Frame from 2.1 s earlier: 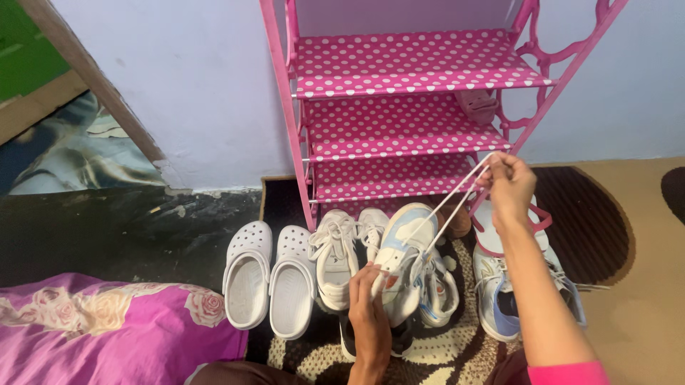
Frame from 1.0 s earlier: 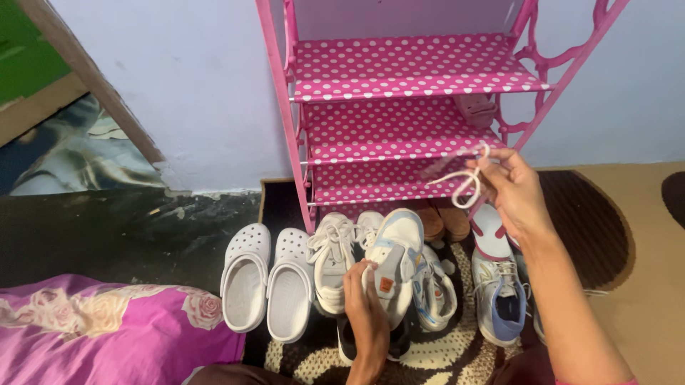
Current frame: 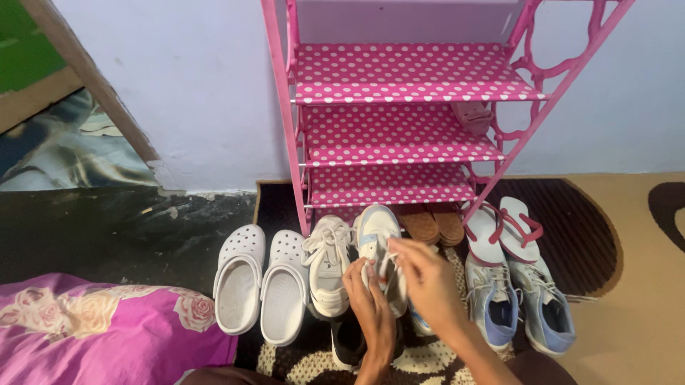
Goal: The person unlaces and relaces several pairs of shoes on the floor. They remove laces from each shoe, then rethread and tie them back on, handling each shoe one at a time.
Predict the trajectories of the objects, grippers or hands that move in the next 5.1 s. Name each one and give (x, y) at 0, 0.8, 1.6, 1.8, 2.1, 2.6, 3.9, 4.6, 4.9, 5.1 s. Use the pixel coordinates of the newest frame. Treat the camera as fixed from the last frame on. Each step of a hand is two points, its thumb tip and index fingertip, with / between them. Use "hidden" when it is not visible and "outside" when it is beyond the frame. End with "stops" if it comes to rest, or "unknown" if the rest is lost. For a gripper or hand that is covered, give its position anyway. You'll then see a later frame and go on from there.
white sneaker with light blue panels and orange tongue label: (379, 248) (424, 251) (481, 279) (476, 279) (475, 276) (462, 286) stops
white shoelace: (385, 265) (405, 264) (465, 278) (457, 281) (455, 278) (456, 287) stops
pale knit sneaker with blue collar: (492, 299) (492, 299) (492, 299) (492, 299) (492, 299) (521, 285) (431, 238) (382, 245) (378, 243) (366, 241)
cream shoelace: (491, 283) (491, 283) (491, 283) (491, 283) (491, 283) (496, 278) (388, 229) (379, 234) (380, 232) (368, 232)
left hand: (370, 271)/(370, 261) (391, 266)/(395, 253) (425, 319)/(428, 308) (423, 320)/(426, 310) (429, 319)/(430, 311) (444, 330)/(465, 312) (381, 275)/(363, 242) (366, 278)/(356, 257) (363, 278)/(357, 260) (351, 272)/(346, 254)
right hand: (403, 260)/(392, 244) (413, 286)/(425, 258) (482, 302)/(483, 290) (472, 297)/(474, 282) (464, 293)/(468, 293) (498, 300)/(508, 300) (400, 270)/(408, 252) (388, 278)/(399, 262) (375, 274)/(377, 256) (374, 275)/(381, 278)

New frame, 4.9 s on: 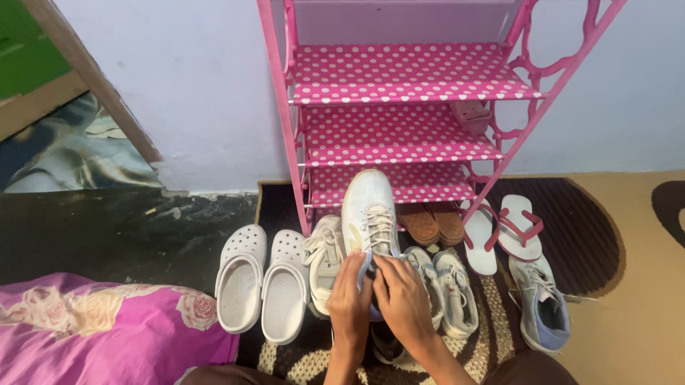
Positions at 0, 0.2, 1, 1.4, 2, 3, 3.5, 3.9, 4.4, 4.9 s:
pale knit sneaker with blue collar: (370, 235) (360, 234) (362, 237) (372, 235) (377, 235) (378, 241) (391, 230) (387, 232) (367, 230) (379, 228)
cream shoelace: (379, 230) (368, 230) (372, 249) (383, 245) (390, 244) (386, 241) (401, 229) (395, 228) (373, 226) (384, 222)
left hand: (364, 277)/(357, 259) (352, 271)/(346, 253) (350, 277)/(342, 258) (358, 278)/(350, 257) (368, 276)/(364, 257) (368, 284)/(362, 273) (381, 272)/(375, 251) (372, 266)/(368, 250) (364, 268)/(364, 254) (375, 276)/(377, 274)
right hand: (375, 273)/(377, 255) (375, 274)/(381, 277) (463, 266)/(445, 297) (456, 265)/(447, 287) (451, 272)/(443, 270) (394, 290)/(386, 284) (393, 269)/(394, 261) (390, 269)/(384, 265) (393, 262)/(413, 248) (410, 257)/(419, 250)

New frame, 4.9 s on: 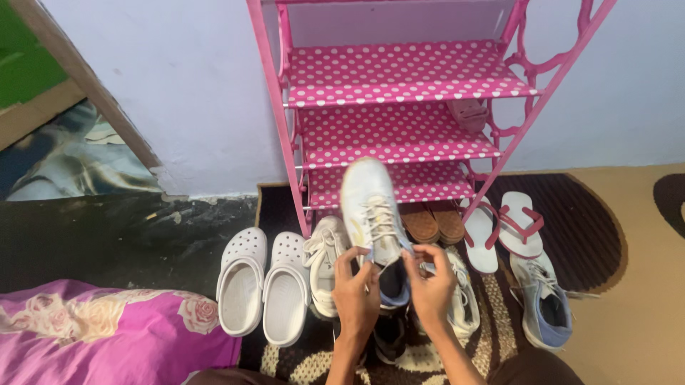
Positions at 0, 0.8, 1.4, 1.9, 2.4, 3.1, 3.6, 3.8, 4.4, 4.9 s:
pale knit sneaker with blue collar: (374, 229) (377, 231) (368, 228) (361, 226) (363, 229) (369, 229) (369, 239) (372, 236) (366, 241) (368, 241)
cream shoelace: (380, 222) (383, 229) (375, 226) (372, 222) (371, 220) (376, 226) (379, 238) (385, 238) (381, 241) (380, 232)
left hand: (372, 277)/(374, 274) (395, 313)/(401, 320) (391, 308)/(399, 302) (383, 324)/(385, 331) (365, 264)/(343, 234) (358, 267)/(349, 241) (360, 269)/(349, 244) (357, 267)/(349, 242) (358, 271)/(350, 246) (363, 273)/(358, 249)
right hand: (406, 257)/(415, 250) (409, 252)/(419, 251) (401, 252)/(409, 236) (400, 250)/(408, 238) (397, 252)/(402, 243) (379, 256)/(382, 260) (406, 254)/(401, 254) (446, 225)/(439, 245) (439, 250)/(430, 244) (382, 253)/(378, 253)

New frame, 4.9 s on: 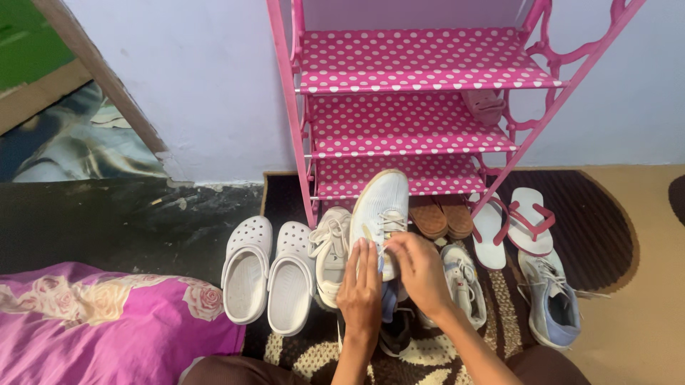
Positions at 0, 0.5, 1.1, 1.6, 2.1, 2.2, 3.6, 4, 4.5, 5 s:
pale knit sneaker with blue collar: (379, 233) (383, 232) (362, 236) (354, 243) (374, 239) (374, 241) (374, 229) (358, 237) (369, 229) (378, 230)
cream shoelace: (392, 225) (398, 225) (370, 231) (357, 239) (375, 234) (376, 236) (375, 232) (353, 242) (371, 230) (383, 225)
left hand: (373, 265)/(368, 241) (374, 267)/(378, 243) (363, 267)/(373, 244) (359, 272)/(362, 262) (388, 269)/(381, 271) (390, 266)/(391, 273) (399, 276)/(385, 267) (372, 273)/(372, 264) (393, 298)/(396, 286) (363, 261)/(351, 230)
right hand: (393, 246)/(389, 246) (398, 239)/(396, 238) (392, 284)/(400, 263) (384, 276)/(391, 257) (409, 262)/(417, 253) (410, 262)/(416, 251) (402, 261)/(405, 253) (396, 269)/(394, 264) (402, 259)/(407, 255) (409, 255)/(415, 255)

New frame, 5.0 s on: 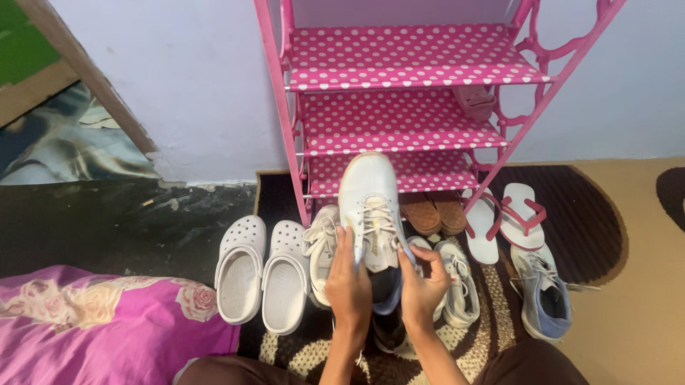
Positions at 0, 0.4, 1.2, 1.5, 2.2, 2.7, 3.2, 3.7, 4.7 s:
pale knit sneaker with blue collar: (372, 227) (374, 225) (368, 225) (378, 232) (385, 239) (374, 237) (377, 244) (375, 243) (357, 236)
cream shoelace: (378, 221) (385, 223) (384, 219) (391, 231) (405, 232) (390, 237) (394, 235) (390, 231) (364, 232)
left hand: (358, 258)/(345, 228) (351, 261)/(346, 230) (354, 260)/(356, 230) (352, 263)/(351, 231) (357, 265)/(355, 237) (359, 269)/(358, 240) (359, 277)/(364, 246) (364, 273)/(364, 246) (358, 275)/(367, 247)
right hand: (404, 251)/(410, 251) (400, 256)/(414, 244) (375, 246)/(379, 239) (419, 217)/(417, 234) (486, 214)/(479, 214) (406, 257)/(405, 238) (423, 227)/(414, 232) (380, 258)/(376, 246) (392, 262)/(396, 247)

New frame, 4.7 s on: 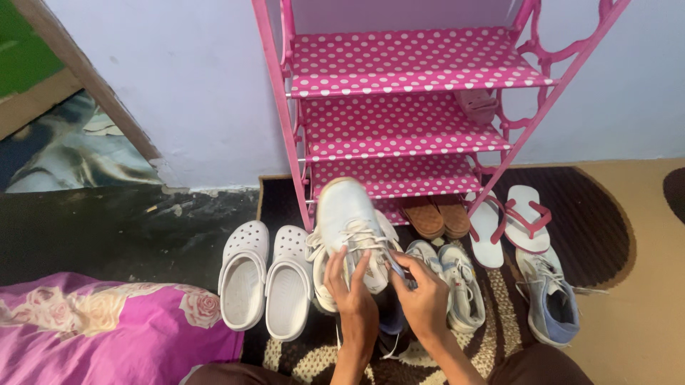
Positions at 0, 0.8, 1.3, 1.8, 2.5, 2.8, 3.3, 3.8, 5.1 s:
pale knit sneaker with blue collar: (356, 242) (388, 241) (363, 252) (366, 260) (387, 242) (382, 241) (373, 241) (358, 241) (380, 231)
cream shoelace: (364, 237) (393, 232) (367, 240) (362, 250) (384, 234) (380, 239) (370, 231) (357, 235) (386, 225)
left hand: (359, 281)/(367, 252) (376, 258)/(378, 243) (364, 250)/(370, 255) (334, 251)/(342, 265) (309, 266)/(326, 280) (327, 283)/(337, 304) (388, 252)/(377, 242) (372, 255)/(377, 252) (378, 277)/(365, 246)
right hand: (392, 268)/(396, 252) (425, 255)/(427, 237) (400, 270)/(399, 253) (402, 270)/(399, 252) (418, 251)/(421, 236) (410, 251)/(414, 239) (397, 261)/(401, 248) (388, 265)/(392, 257) (412, 257)/(417, 248)

